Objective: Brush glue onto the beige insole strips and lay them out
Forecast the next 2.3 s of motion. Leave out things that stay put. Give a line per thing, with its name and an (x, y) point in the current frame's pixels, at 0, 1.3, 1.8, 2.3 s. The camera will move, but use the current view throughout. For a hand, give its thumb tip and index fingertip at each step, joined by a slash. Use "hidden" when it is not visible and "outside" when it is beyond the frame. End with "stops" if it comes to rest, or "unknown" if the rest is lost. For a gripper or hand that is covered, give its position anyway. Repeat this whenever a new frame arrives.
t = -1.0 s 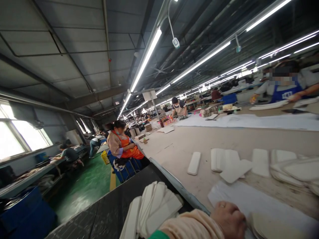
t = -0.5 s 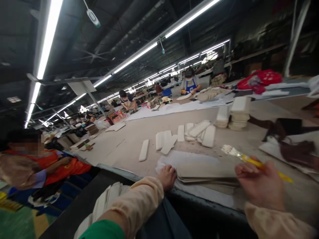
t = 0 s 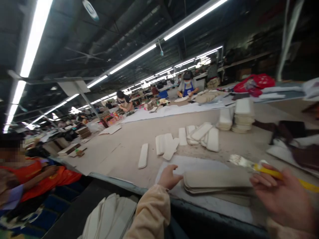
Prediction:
yellow-handled glue brush: (270, 172) (208, 171) (249, 171) (265, 173)
left hand: (182, 179)/(179, 169) (194, 188)/(189, 164) stops
right hand: (279, 165)/(263, 169) (204, 167)/(206, 176) (241, 165)/(243, 175) (253, 166)/(255, 172)

